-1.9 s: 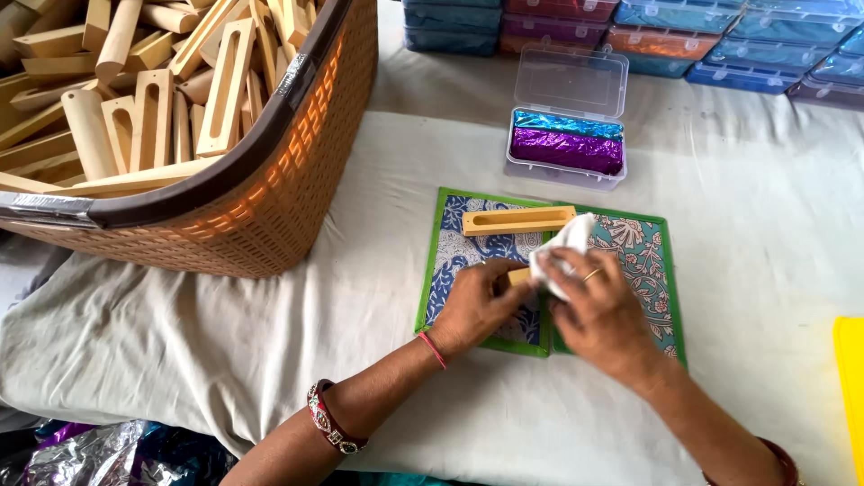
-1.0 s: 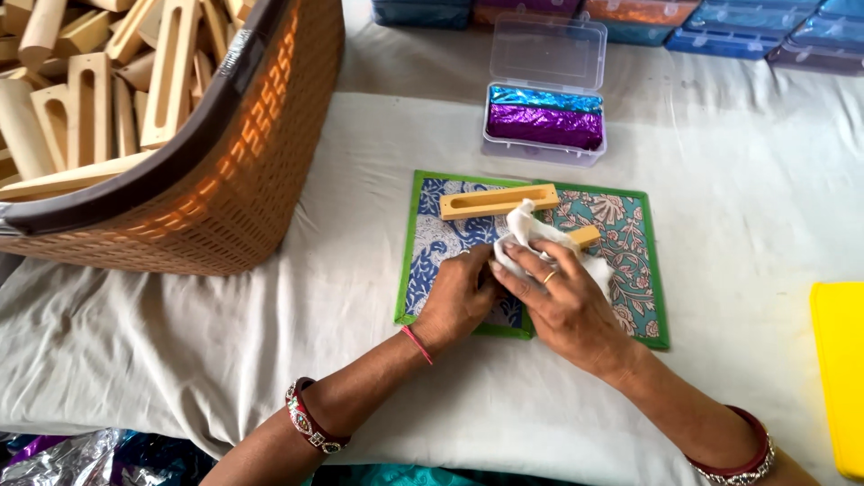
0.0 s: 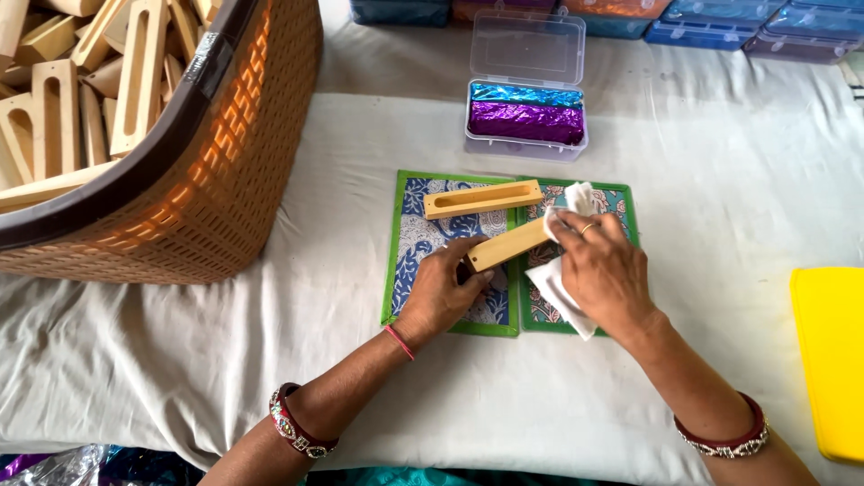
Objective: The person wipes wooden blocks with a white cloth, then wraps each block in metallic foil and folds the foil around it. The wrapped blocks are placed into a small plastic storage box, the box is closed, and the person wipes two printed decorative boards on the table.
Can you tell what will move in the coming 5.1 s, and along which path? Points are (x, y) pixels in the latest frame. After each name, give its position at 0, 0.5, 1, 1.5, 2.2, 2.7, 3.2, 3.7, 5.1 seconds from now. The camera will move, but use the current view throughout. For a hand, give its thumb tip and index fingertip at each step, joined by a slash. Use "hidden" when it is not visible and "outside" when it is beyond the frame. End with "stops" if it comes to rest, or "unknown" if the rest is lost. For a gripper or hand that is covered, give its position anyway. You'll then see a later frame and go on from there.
slotted wooden block: (518, 242) (498, 253) (517, 240) (519, 238) (514, 233) (529, 229) (514, 246) (528, 242) (520, 251)
white cloth: (560, 263) (527, 230) (533, 222) (556, 253) (559, 251) (515, 250) (545, 267) (560, 258) (554, 264)
left hand: (488, 276)/(481, 241) (492, 277)/(483, 235) (495, 270)/(493, 244) (497, 270)/(496, 248) (491, 260)/(481, 232) (489, 285)/(495, 233) (507, 282)/(494, 238) (513, 288)/(503, 240) (512, 287)/(503, 243)
right hand: (569, 250)/(553, 223) (536, 270)/(504, 246) (538, 275)/(507, 242) (562, 250)/(546, 221) (577, 246)/(550, 231) (527, 292)/(496, 273) (550, 255)/(530, 223) (571, 252)/(555, 235) (566, 252)/(543, 231)

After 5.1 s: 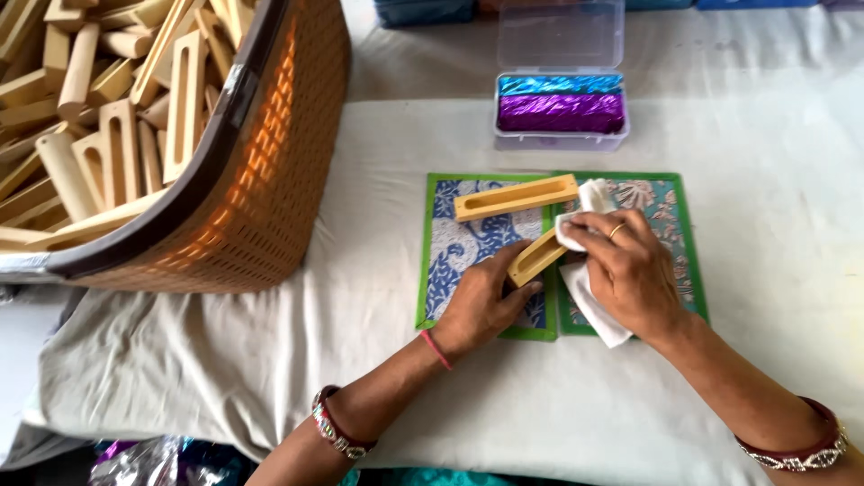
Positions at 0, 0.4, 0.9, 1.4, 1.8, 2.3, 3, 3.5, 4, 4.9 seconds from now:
slotted wooden block: (544, 251) (578, 223) (559, 248) (554, 239) (547, 237) (547, 232) (531, 242) (547, 258) (525, 258) (542, 261)
white cloth: (581, 263) (551, 255) (575, 264) (602, 259) (581, 265) (599, 259) (568, 273) (591, 280) (563, 285) (587, 283)
left hand: (536, 288)/(526, 243) (529, 290)/(524, 239) (538, 293)/(541, 239) (535, 278)/(523, 237) (511, 246)/(525, 248) (520, 254)/(522, 252) (507, 249)/(517, 247) (524, 262)/(538, 271) (483, 233)/(525, 253) (526, 259)/(540, 253)
right hand: (593, 249)/(568, 229) (558, 288)/(534, 277) (573, 284)/(551, 270) (618, 233)/(595, 204) (586, 254)/(570, 210) (614, 231)/(595, 194) (572, 262)/(546, 229) (591, 227)/(596, 195) (563, 251)/(561, 209) (583, 240)/(576, 211)

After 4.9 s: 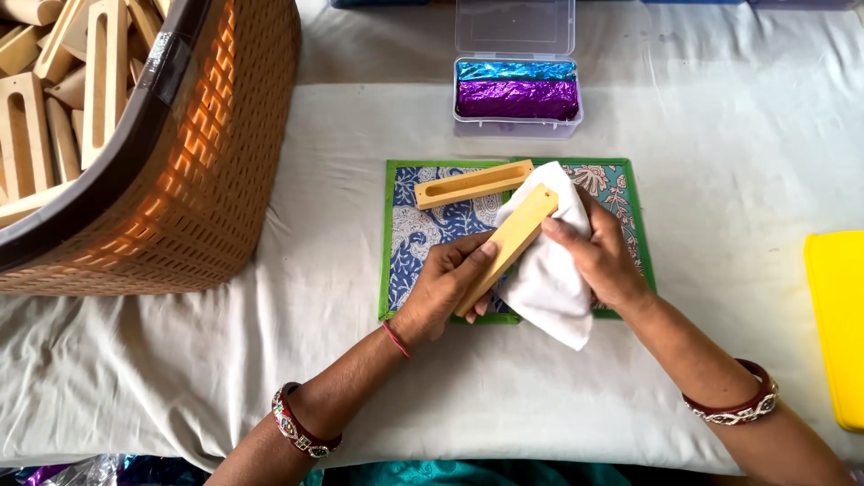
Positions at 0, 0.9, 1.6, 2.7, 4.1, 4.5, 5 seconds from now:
slotted wooden block: (508, 247) (508, 207) (500, 251) (487, 255) (486, 254) (490, 244) (464, 228)
white cloth: (552, 267) (503, 251) (546, 240) (534, 248) (524, 249) (533, 248) (544, 264)
left hand: (493, 246)/(506, 240) (475, 237)/(496, 257) (485, 240)/(497, 280) (462, 223)/(496, 250) (475, 237)/(500, 250) (485, 244)/(491, 222) (467, 228)/(465, 200)
right hand: (547, 225)/(540, 196) (496, 292)/(480, 266) (538, 237)/(527, 216) (543, 252)/(512, 227) (537, 251)/(509, 227) (536, 238)/(526, 198) (552, 256)/(527, 249)

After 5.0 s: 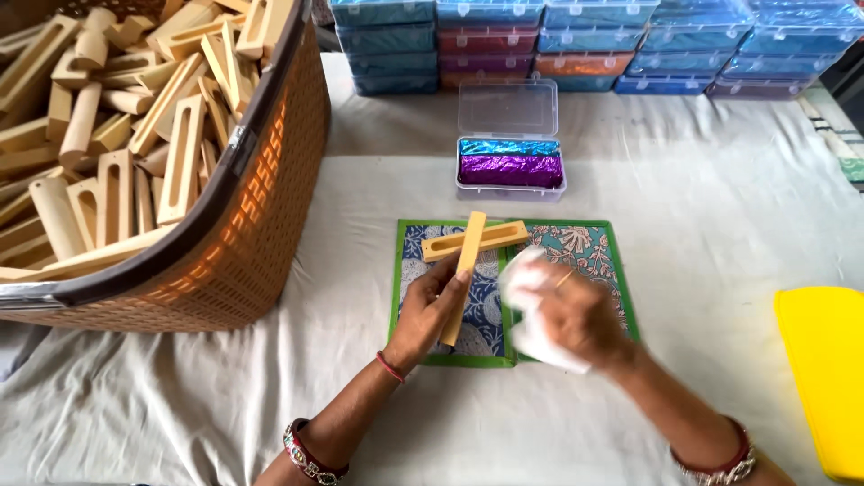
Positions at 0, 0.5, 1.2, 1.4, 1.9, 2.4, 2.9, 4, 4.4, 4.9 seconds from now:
slotted wooden block: (463, 275) (471, 277) (571, 199) (545, 198) (500, 274) (507, 278) (506, 279) (524, 235) stops
slotted wooden block: (479, 240) (479, 240) (483, 242) (496, 277) (498, 286) (504, 289) (504, 291) (524, 248) stops
white cloth: (535, 308) (696, 253) stops
left hand: (465, 275)/(465, 251) (480, 301)/(469, 261) (448, 266)/(449, 238) (453, 287)/(461, 259) (461, 291)/(458, 242) (454, 293)/(452, 242) (448, 294)/(447, 256) (449, 297)/(447, 258) (444, 304)/(444, 270) (370, 391)/(375, 370)
right hand: (542, 301)/(519, 294) (535, 285)/(537, 235) (578, 231)/(585, 214) (571, 227)/(573, 210) (524, 298)/(525, 257) (528, 303)/(524, 260) (532, 305)/(527, 262) (564, 272)/(573, 210) (550, 275)/(564, 218) (561, 255)/(579, 215)

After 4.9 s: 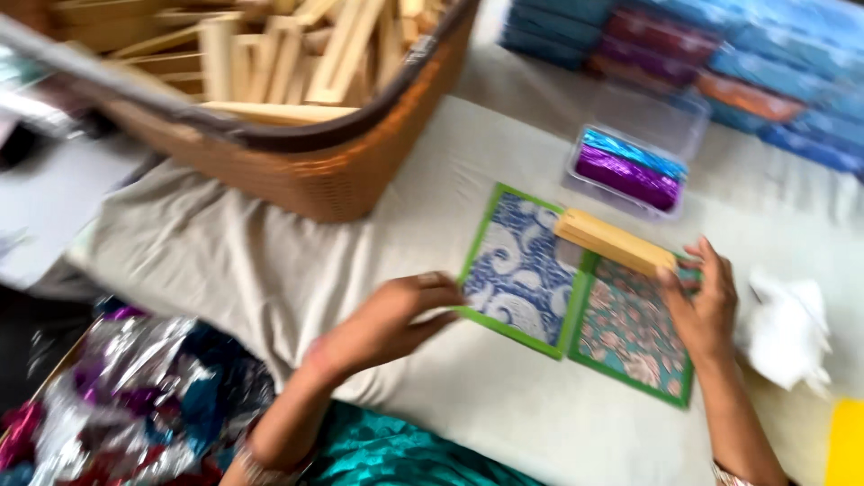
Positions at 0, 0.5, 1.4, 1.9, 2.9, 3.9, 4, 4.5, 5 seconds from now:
white cloth: (787, 332) (787, 332) (787, 332) (787, 332) (788, 300) hidden hidden hidden hidden
dark blue and silver foil sheet: hidden hidden hidden hidden hidden (198, 394) (198, 394) (182, 396) (123, 396)
left hand: (457, 322)/(466, 305) (472, 301)/(484, 283) (528, 250)/(528, 248) (534, 258)/(541, 253) (532, 253)/(539, 246) (115, 383)/(103, 371) (127, 399)/(115, 386) (176, 408)/(172, 413) (82, 434)/(98, 440)
right hand: (661, 271)/(699, 238) (710, 285)/(735, 262) outside outside (770, 332)/(797, 297) (548, 254)/(559, 230) (524, 253)/(534, 230) (432, 283)/(418, 254) (363, 304)/(341, 284)

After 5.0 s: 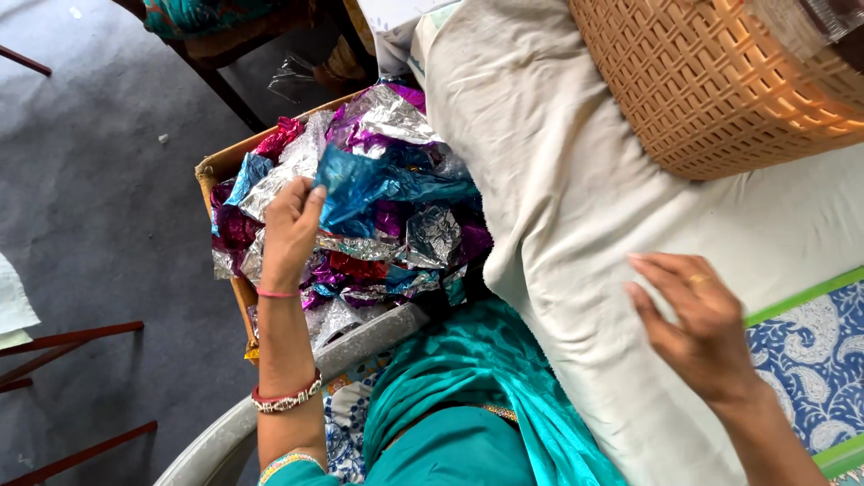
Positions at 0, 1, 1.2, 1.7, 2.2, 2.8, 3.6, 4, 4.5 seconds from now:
dark blue and silver foil sheet: (367, 186) (448, 253) (426, 266) (432, 280) (445, 277) (435, 268) (408, 270) (401, 256) (430, 262)
light blue and silver foil sheet: hidden (397, 198) (341, 209) (429, 212) (435, 210) (431, 200) (370, 197) (332, 200) (336, 206)
red and silver foil sheet: (348, 261) (348, 261) (348, 261) (348, 261) (257, 240) (247, 254) (241, 190) stops
left hand: (319, 188)/(323, 200) (388, 236)/(394, 219) (316, 244)/(323, 222) (455, 284)/(449, 267) (358, 223)/(351, 224) (367, 234)/(367, 224) (354, 219)/(360, 203) (279, 202)/(284, 197) (267, 196)/(267, 177)
right hand: (629, 290)/(631, 259) (492, 313)/(493, 313) (498, 314)/(496, 314) (463, 279)/(438, 231) (482, 271)/(473, 261) (478, 270)/(458, 238) (470, 268)/(438, 210) (473, 273)/(472, 268) (509, 275)/(500, 267)

